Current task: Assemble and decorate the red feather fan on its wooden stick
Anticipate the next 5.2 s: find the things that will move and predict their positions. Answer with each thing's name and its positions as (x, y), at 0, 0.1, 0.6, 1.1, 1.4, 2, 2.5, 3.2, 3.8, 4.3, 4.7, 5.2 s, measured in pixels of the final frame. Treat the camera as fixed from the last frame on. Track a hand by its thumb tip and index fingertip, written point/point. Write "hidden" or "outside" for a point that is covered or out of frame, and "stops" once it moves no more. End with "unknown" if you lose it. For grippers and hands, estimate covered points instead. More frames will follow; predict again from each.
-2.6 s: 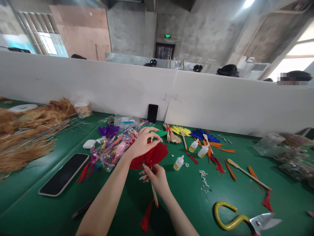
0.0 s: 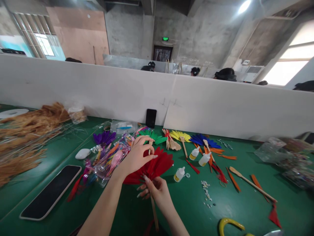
left hand: (155, 155)/(152, 157) (155, 155)/(152, 156) (155, 155)/(158, 144) (153, 148)/(156, 146) (152, 149)/(154, 150) (151, 148)/(151, 152) (150, 147)/(150, 150) (153, 149)/(154, 151) (153, 149)/(155, 152) (155, 151)/(155, 152) (155, 156)/(153, 152) (155, 159)/(152, 155)

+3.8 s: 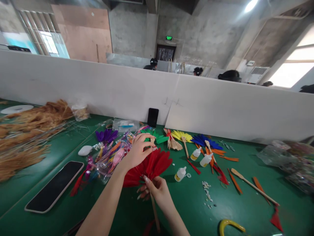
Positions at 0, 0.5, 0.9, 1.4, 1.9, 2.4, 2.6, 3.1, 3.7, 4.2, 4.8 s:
left hand: (154, 148)/(156, 150) (156, 150)/(157, 150) (157, 155)/(155, 150) (156, 158)/(153, 153) (157, 155)/(153, 154) (157, 153)/(152, 155) (155, 149)/(154, 153) (153, 148)/(151, 153) (146, 144)/(145, 143) (149, 146)/(146, 148) (149, 145)/(146, 148)

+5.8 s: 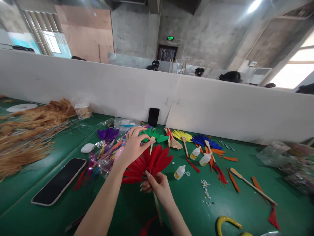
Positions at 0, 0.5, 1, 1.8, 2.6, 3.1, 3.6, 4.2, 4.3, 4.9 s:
left hand: (153, 143)/(151, 142) (158, 145)/(157, 148) (156, 143)/(155, 146) (157, 145)/(157, 146) (153, 145)/(152, 149) (152, 144)/(150, 149) (147, 139)/(148, 140) (148, 144)/(146, 145) (143, 139)/(142, 140) (142, 145)/(142, 147)
right hand: (147, 172)/(147, 178) (147, 171)/(147, 178) (149, 171)/(147, 177) (148, 171)/(146, 179) (149, 170)/(145, 177) (149, 170)/(147, 177) (149, 170)/(146, 178) (149, 170)/(146, 177) (150, 170)/(147, 177) (155, 167)/(152, 175)

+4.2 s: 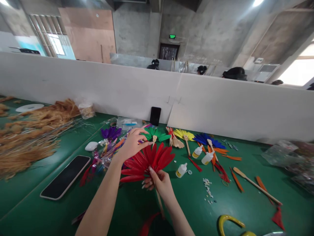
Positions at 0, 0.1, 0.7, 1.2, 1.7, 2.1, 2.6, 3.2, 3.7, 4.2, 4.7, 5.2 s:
red feather fan on wooden stick: (151, 165) (151, 165) (155, 163) (155, 163) (155, 163) (154, 163) (153, 163) (154, 163) (155, 162) stops
left hand: (150, 142)/(147, 143) (144, 137)/(144, 138) (144, 143)/(144, 145) (143, 143)/(143, 144) (144, 141)/(144, 143) (146, 140)/(146, 142) (147, 139)/(145, 142) (142, 137)/(141, 143) (147, 143)/(144, 146) (145, 145)/(142, 147) (144, 145)/(137, 149) (141, 135)/(142, 136)
right hand: (151, 168)/(148, 175) (151, 167)/(149, 175) (156, 165)/(153, 173) (156, 164)/(153, 172) (155, 165)/(153, 171) (155, 165)/(152, 171) (154, 166)/(152, 171) (155, 165)/(152, 169) (156, 164)/(154, 171) stops

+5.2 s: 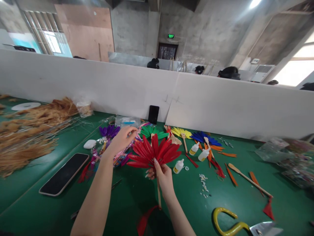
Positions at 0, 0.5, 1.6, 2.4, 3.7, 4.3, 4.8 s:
left hand: (139, 133)/(140, 133) (144, 136)/(145, 138) (144, 135)/(146, 132) (138, 131)/(139, 134) (140, 134)/(140, 136) (146, 137)/(145, 139) (147, 136)/(146, 139)

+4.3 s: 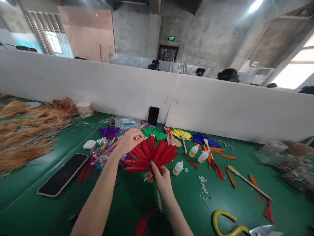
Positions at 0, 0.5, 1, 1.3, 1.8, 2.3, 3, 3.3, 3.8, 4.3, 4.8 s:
left hand: (146, 138)/(145, 140) (147, 137)/(146, 140) (147, 137)/(145, 140) (147, 136)/(145, 140) (142, 132)/(143, 137) (148, 154)/(151, 130) (150, 155)/(154, 132) (151, 156)/(155, 133) (152, 156)/(155, 132) (143, 160)/(149, 146) (148, 184)/(146, 165)
right hand: (153, 162)/(151, 169) (151, 163)/(148, 170) (151, 163)/(149, 168) (152, 163)/(150, 168) (153, 163)/(150, 168) (153, 162)/(150, 170) (154, 162)/(150, 169) (154, 162)/(150, 169) (153, 162)/(150, 169) (157, 160)/(153, 167) (159, 161)/(153, 165)

